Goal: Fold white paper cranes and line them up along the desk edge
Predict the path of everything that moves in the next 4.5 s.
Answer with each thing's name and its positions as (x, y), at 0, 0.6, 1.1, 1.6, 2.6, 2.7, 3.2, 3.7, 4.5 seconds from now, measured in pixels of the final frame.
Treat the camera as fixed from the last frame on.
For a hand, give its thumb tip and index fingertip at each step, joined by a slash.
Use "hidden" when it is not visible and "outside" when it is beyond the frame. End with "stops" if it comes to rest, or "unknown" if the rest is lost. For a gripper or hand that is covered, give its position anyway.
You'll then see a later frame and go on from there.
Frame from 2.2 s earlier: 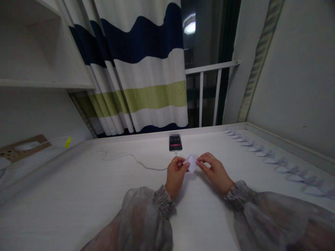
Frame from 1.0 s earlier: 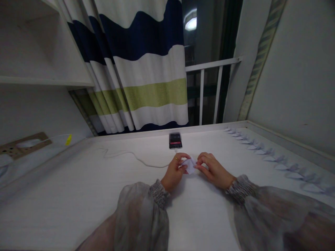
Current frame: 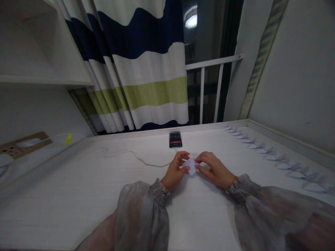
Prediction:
partly folded white origami paper: (191, 166) (189, 162) (190, 162) (190, 161) (193, 162) (193, 163) (191, 162) (189, 159) (187, 161)
left hand: (192, 168)/(188, 155) (193, 168)/(187, 153) (196, 166)/(185, 152) (197, 168)/(186, 152) (193, 167)/(190, 155) (194, 167)/(193, 157) (194, 165)/(193, 159) (189, 157)/(186, 158) (192, 163)/(187, 153)
right hand: (197, 167)/(196, 164) (196, 168)/(194, 167) (196, 168)/(189, 166) (195, 171)/(187, 165) (197, 174)/(190, 169) (196, 177)/(190, 171) (196, 176)/(192, 173) (190, 166)/(192, 163) (192, 167)/(191, 168)

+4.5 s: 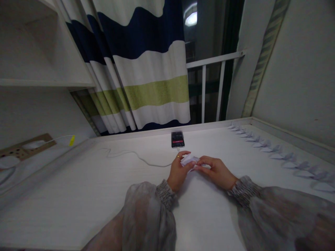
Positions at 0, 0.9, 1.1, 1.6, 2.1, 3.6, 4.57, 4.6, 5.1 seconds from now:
partly folded white origami paper: (190, 161) (189, 161) (189, 160) (190, 159) (191, 159) (193, 162) (198, 164) (198, 163) (201, 160)
left hand: (196, 162)/(190, 153) (193, 163)/(190, 154) (194, 161)/(190, 152) (195, 164)/(188, 153) (193, 163)/(186, 152) (198, 167)/(192, 156) (196, 169)/(189, 160) (196, 169)/(188, 161) (199, 168)/(193, 163)
right hand: (195, 167)/(195, 168) (196, 169)/(198, 171) (196, 164)/(198, 166) (198, 164)/(203, 159) (202, 157)/(203, 160) (195, 168)/(201, 171) (203, 165)/(209, 169) (203, 165)/(209, 169) (198, 162)/(199, 165)

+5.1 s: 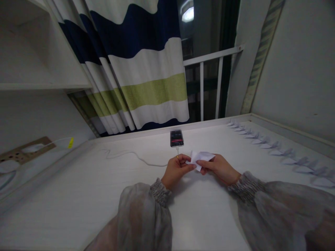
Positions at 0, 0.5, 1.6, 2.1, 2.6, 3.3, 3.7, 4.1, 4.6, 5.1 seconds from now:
partly folded white origami paper: (199, 159) (201, 159) (200, 159) (200, 159) (200, 159) (201, 160) (200, 159) (198, 165) stops
left hand: (197, 167)/(191, 162) (195, 164)/(192, 162) (189, 159)/(186, 148) (196, 164)/(188, 150) (194, 163)/(187, 148) (195, 163)/(187, 149) (190, 162)/(186, 149) (198, 165)/(194, 155) (199, 167)/(196, 161) (197, 166)/(196, 161)

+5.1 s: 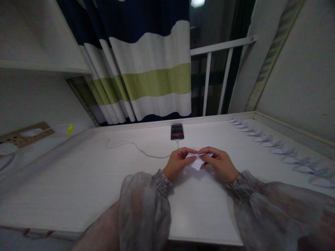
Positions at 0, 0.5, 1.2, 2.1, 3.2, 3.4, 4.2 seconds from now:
left hand: (198, 159)/(197, 154) (194, 154)/(194, 155) (197, 157)/(196, 151) (196, 158)/(194, 153) (194, 159)/(186, 145) (194, 158)/(185, 145) (197, 169)/(191, 148)
right hand: (199, 156)/(198, 155) (199, 157)/(197, 156) (199, 157)/(197, 155) (197, 155)/(196, 158) (197, 154)/(199, 159) (197, 155)/(200, 160) (196, 158)/(201, 165)

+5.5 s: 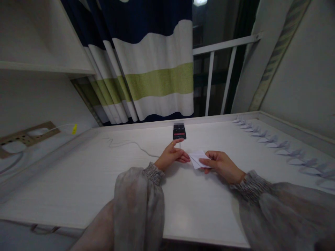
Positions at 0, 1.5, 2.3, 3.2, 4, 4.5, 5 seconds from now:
partly folded white origami paper: (198, 160) (195, 166) (198, 164) (197, 159) (183, 147) (195, 158) (196, 157)
left hand: (187, 151)/(184, 141) (195, 160)/(190, 147) (189, 147)/(187, 146) (192, 152)/(184, 143) (179, 144)/(173, 142) (191, 151)/(185, 146) (194, 156)/(188, 145)
right hand: (197, 160)/(204, 164) (202, 154)/(199, 151) (196, 167)/(197, 154) (197, 155)/(198, 162) (205, 149)/(208, 155) (198, 156)/(198, 157) (199, 156)/(201, 157)

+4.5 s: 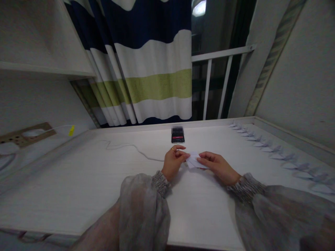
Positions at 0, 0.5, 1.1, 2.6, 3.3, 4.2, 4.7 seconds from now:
partly folded white origami paper: (194, 161) (195, 161) (195, 173) (193, 171) stops
left hand: (190, 154)/(185, 150) (193, 159)/(187, 149) (186, 175)/(192, 177) (187, 175)/(193, 173) (188, 174)/(192, 174) (187, 175)/(191, 175) (191, 173)/(190, 175)
right hand: (197, 159)/(197, 160) (198, 159)/(200, 161) (201, 171)/(198, 176) (196, 171)/(199, 175) (196, 169)/(199, 173) stops

